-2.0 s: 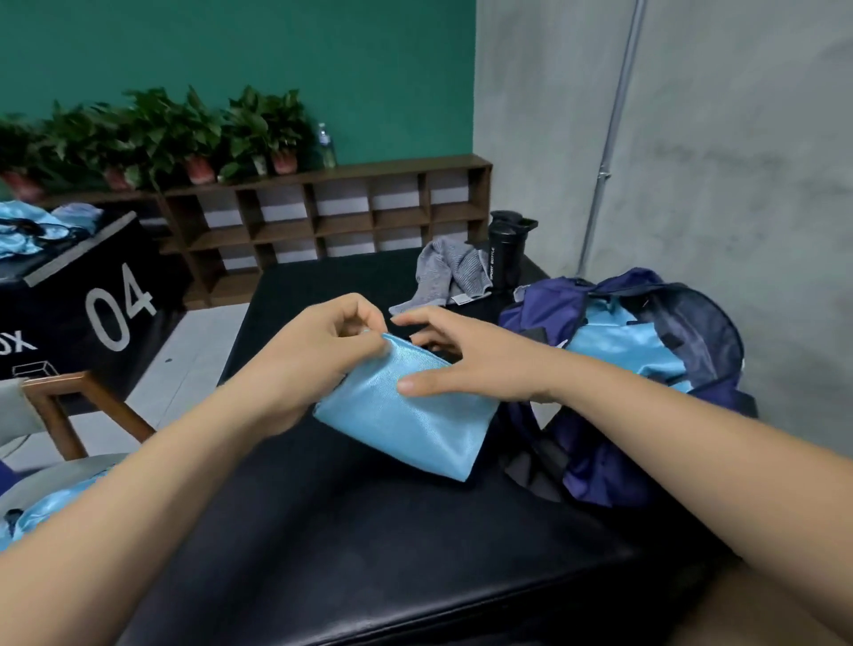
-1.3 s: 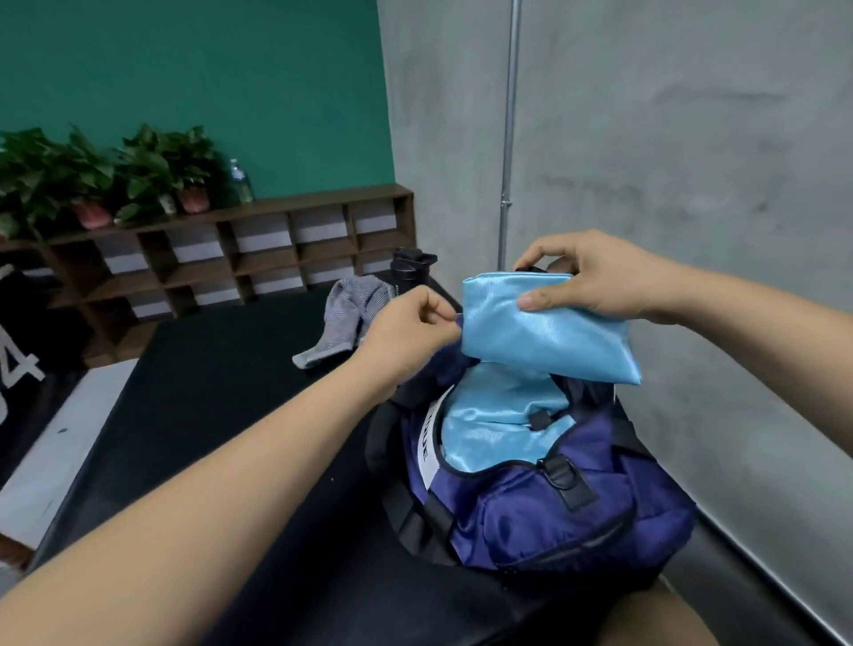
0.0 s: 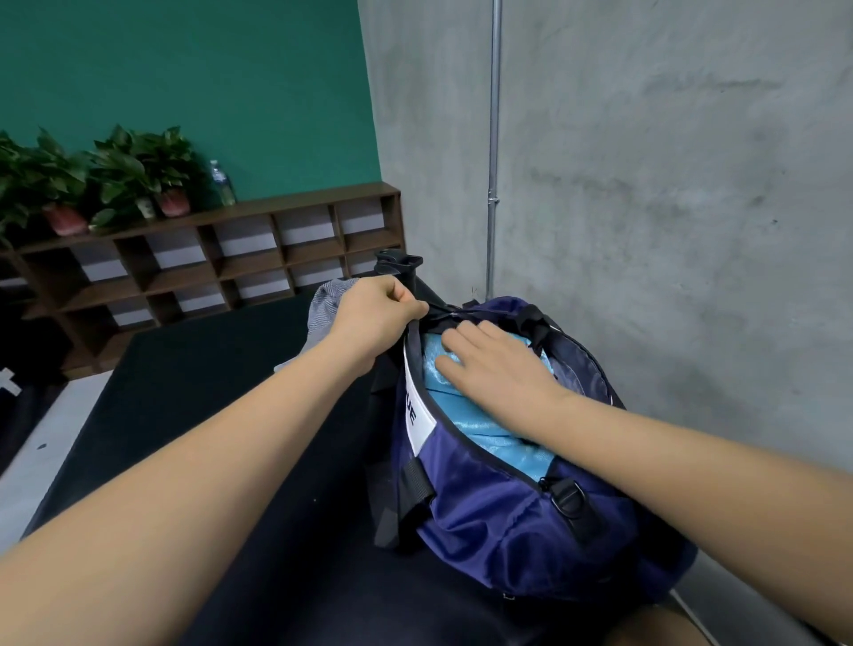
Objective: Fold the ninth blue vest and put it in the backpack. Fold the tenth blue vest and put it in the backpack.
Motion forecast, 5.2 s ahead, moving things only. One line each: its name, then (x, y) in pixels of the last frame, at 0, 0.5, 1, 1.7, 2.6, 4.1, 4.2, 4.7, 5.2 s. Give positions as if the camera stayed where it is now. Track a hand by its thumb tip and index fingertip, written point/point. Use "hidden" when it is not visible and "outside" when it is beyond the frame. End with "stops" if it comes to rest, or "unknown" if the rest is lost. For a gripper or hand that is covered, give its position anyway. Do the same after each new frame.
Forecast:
folded light blue vest: (460, 360) (512, 355) (485, 355) (460, 353) (483, 362) stops
left hand: (424, 305)/(408, 314) (439, 316)/(425, 322) (438, 320)/(425, 326) (436, 326)/(422, 331) outside outside outside outside unknown
right hand: (484, 372)/(464, 366) (485, 384)/(465, 340) (469, 362)/(439, 347) (504, 363)/(476, 337) (170, 491)/(167, 456) outside/(28, 616) outside/(23, 617) outside outside

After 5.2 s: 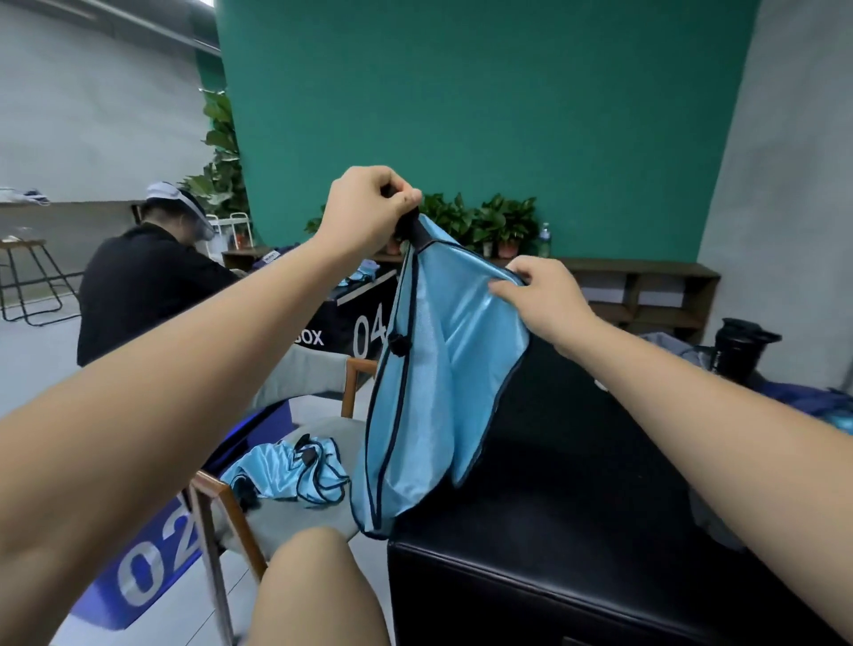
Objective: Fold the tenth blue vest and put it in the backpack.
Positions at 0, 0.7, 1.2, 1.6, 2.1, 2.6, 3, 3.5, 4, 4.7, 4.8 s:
light blue vest with black trim: (433, 373) (567, 326) (601, 353) (600, 384) (603, 402) (585, 460) (552, 471) (566, 452) (570, 449) (576, 438) (571, 428)
left hand: (415, 194)/(409, 206) (462, 159)/(457, 174) (524, 265)/(496, 255) (539, 543)/(506, 516) (528, 570)/(505, 557) (514, 362)/(508, 366) (542, 284)/(533, 290) (535, 323)/(528, 330) (470, 527)/(458, 510) (427, 332)/(427, 341) (426, 291)/(426, 300)
right hand: (492, 285)/(505, 295) (622, 159)/(638, 163) (639, 137)/(657, 138) (643, 163)/(661, 165) (644, 188)/(662, 188) (618, 291)/(634, 291) (541, 317)/(557, 333) (589, 282)/(602, 289) (617, 258)/(621, 262) (678, 207)/(689, 212) (698, 187)/(713, 192)

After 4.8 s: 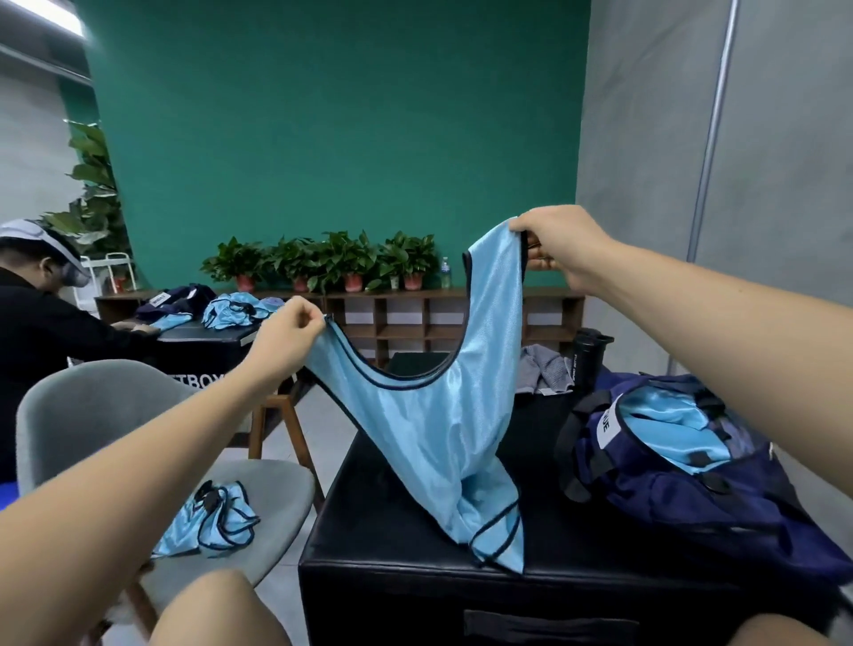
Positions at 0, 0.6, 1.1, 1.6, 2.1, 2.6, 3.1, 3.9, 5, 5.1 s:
light blue vest with black trim: (446, 420) (413, 381) (424, 393) (428, 476) (433, 490) (432, 490) (438, 486) (438, 494) (443, 454) (442, 455)
left hand: (319, 316)/(320, 324) (283, 110)/(277, 122) (280, 61)/(276, 78) (344, 275)/(338, 284) (374, 333)/(369, 340) (393, 365)/(388, 369) (401, 372)/(393, 377) (444, 398)/(438, 395) (499, 547)/(488, 537) (496, 550)/(489, 542)
right hand: (512, 228)/(519, 231) (580, 112)/(590, 112) (616, 83)/(627, 88) (527, 268)/(531, 269) (502, 321)/(510, 331) (499, 353)/(508, 357) (498, 362)/(509, 368) (496, 375)/(497, 375) (552, 507)/(551, 491) (555, 510)/(554, 495)

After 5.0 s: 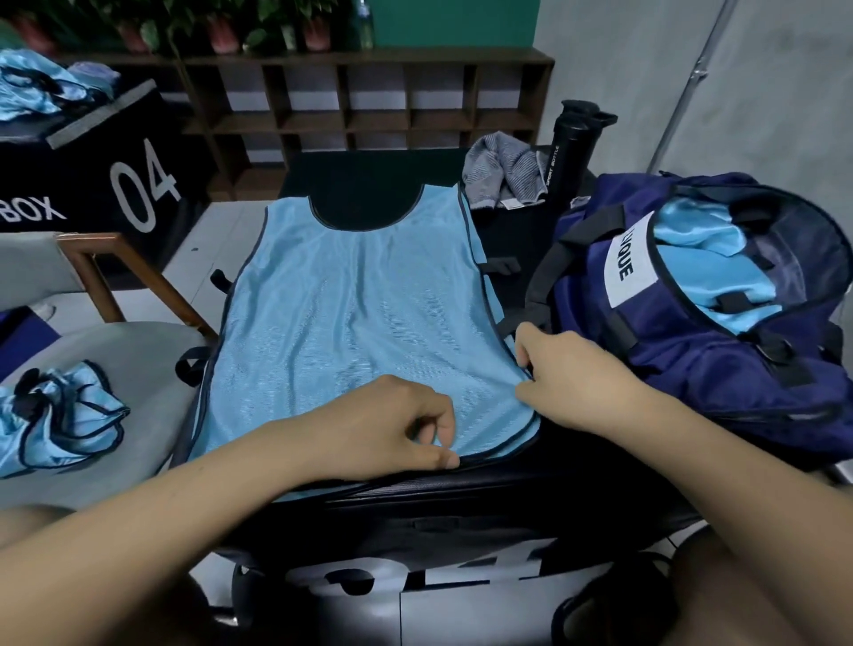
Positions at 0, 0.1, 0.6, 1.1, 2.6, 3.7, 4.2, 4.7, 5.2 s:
light blue vest with black trim: (367, 326) (366, 327) (365, 334) (368, 339) (380, 327) (366, 309) (364, 350) (368, 371) (374, 377)
left hand: (457, 461)/(441, 445) (454, 464)/(443, 449) (334, 356)/(327, 316) (311, 367)/(292, 327) (289, 197)/(292, 195) (266, 141)/(264, 148) (234, 216)/(230, 222) (212, 411)/(206, 423) (209, 491)/(211, 499)
right hand: (528, 383)/(530, 363) (532, 385)/(532, 367) (437, 374)/(442, 323) (457, 369)/(490, 317) (435, 189)/(435, 174) (445, 135)/(444, 143) (467, 212)/(463, 212) (511, 391)/(506, 395) (523, 452)/(518, 454)

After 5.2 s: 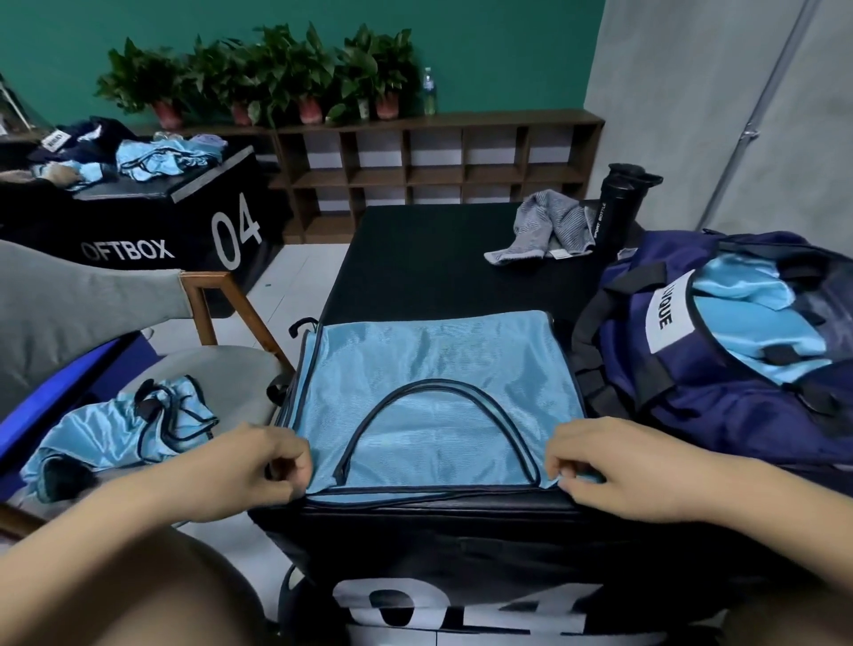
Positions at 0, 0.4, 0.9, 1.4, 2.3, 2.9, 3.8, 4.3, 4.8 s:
light blue vest with black trim: (433, 402) (435, 402) (434, 396) (438, 369) (455, 342) (454, 317) (430, 335) (428, 333) (431, 433)
left hand: (293, 488)/(296, 494) (306, 403)/(285, 399) (309, 389)/(289, 391) (352, 315)/(336, 315) (428, 268)/(422, 258) (487, 420)/(469, 398) (377, 425)/(373, 407) (362, 415)/(358, 405) (345, 395)/(333, 383)
right hand: (565, 480)/(561, 482) (607, 444)/(558, 429) (593, 442)/(557, 428) (525, 446)/(510, 436) (540, 404)/(512, 381) (529, 403)/(526, 393) (534, 407)/(528, 402) (532, 393)/(524, 387) (525, 395)/(505, 384)

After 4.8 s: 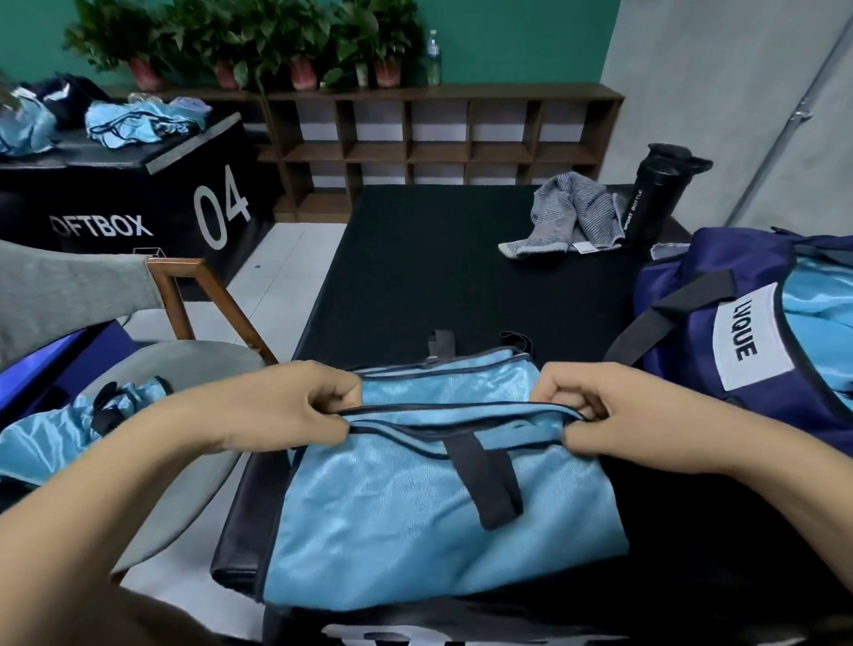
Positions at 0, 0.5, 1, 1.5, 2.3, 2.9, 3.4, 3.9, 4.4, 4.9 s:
light blue vest with black trim: (446, 486) (438, 454) (428, 455) (444, 453) (436, 451) (436, 444) (441, 444) (438, 427) (467, 437) (495, 434)
left hand: (337, 430)/(322, 418) (342, 383)/(333, 382) (385, 390)/(387, 380) (455, 465)/(464, 446) (416, 399)/(422, 348) (340, 391)/(331, 369) (340, 387)/(330, 381) (368, 341)/(382, 322) (458, 346)/(469, 341) (491, 421)/(495, 352)
right hand: (566, 438)/(541, 422) (538, 376)/(522, 355) (516, 416)/(518, 416) (529, 439)/(534, 435) (512, 421)/(498, 358) (305, 571)/(340, 520) (346, 566)/(335, 527) (369, 493)/(360, 462) (496, 503)/(521, 483) (575, 462)/(574, 445)

